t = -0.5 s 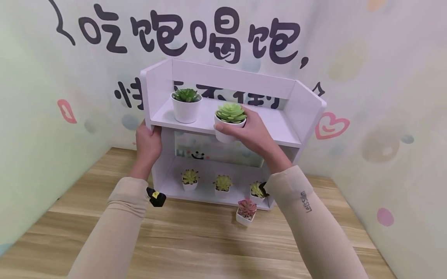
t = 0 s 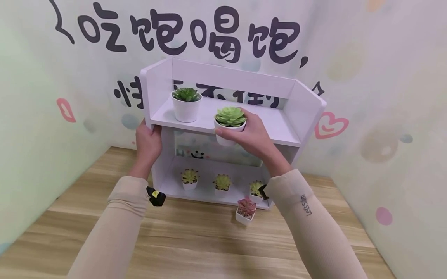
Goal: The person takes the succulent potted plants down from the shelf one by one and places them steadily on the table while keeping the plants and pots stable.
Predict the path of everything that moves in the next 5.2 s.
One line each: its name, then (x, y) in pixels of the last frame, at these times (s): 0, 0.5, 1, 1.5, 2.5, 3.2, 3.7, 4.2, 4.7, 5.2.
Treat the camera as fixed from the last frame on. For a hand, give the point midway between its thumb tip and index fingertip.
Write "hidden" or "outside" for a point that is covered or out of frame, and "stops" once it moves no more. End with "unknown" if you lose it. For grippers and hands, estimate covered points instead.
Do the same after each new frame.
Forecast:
light green succulent in round white pot: (229, 126) (229, 129) (227, 143) (218, 161) (216, 187) (212, 199) (213, 200) (218, 203) (222, 208) (218, 208)
right hand: (221, 124) (220, 126) (217, 142) (207, 162) (206, 189) (203, 198) (205, 199) (212, 200) (216, 204) (211, 206)

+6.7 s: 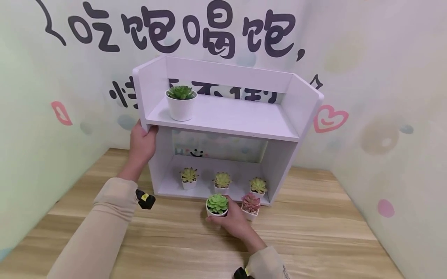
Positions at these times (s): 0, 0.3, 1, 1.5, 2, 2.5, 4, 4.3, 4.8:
left hand: (155, 121) (153, 123) (148, 105) (148, 97) (149, 103) stops
right hand: (211, 208) (211, 207) (210, 208) (210, 209) (209, 209) (208, 204) (202, 155) (201, 135) (200, 111)

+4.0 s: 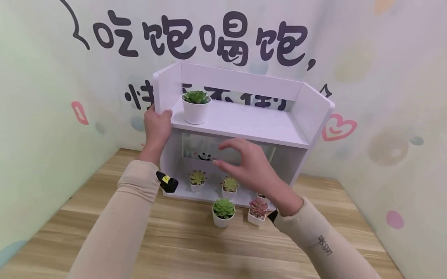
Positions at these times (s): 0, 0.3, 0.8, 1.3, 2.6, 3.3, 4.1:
right hand: (216, 157) (215, 138) (214, 115) (205, 109) (194, 104) (195, 108) (195, 113)

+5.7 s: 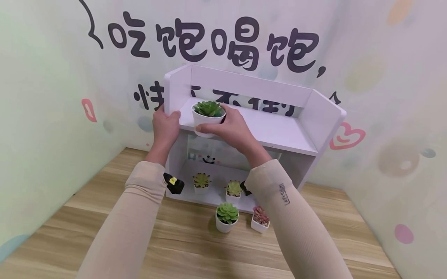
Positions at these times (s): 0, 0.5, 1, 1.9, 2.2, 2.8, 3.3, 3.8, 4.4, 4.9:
dark green succulent in round white pot: (209, 119) (208, 120) (209, 121) (209, 122) (207, 124) (206, 126) (207, 144) (202, 157) (196, 173) (198, 186)
right hand: (201, 118) (201, 121) (201, 122) (201, 124) (200, 127) (200, 130) (200, 145) (196, 158) (190, 176) (193, 187)

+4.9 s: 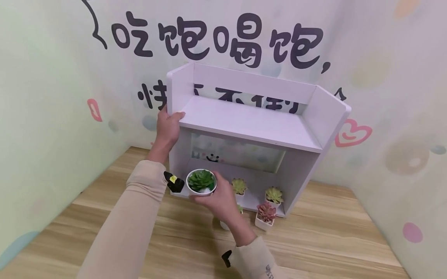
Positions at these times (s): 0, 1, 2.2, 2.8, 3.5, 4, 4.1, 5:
dark green succulent in round white pot: (201, 184) (196, 200) (196, 209) stops
right hand: (196, 185) (193, 201) (195, 209) (197, 207) (199, 196) (236, 185) (247, 183) (271, 182)

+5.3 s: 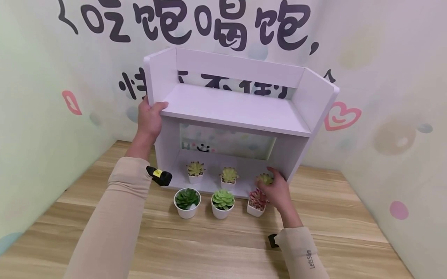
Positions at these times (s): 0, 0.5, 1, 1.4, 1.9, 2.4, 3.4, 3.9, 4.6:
yellow-green succulent in small square white pot: (265, 182) (265, 183) (264, 184) (264, 184) (266, 181) (263, 182) (260, 191) (260, 198) (247, 215)
right hand: (262, 174) (260, 178) (261, 181) (261, 181) (261, 177) (257, 179) (251, 189) (251, 198) (239, 215)

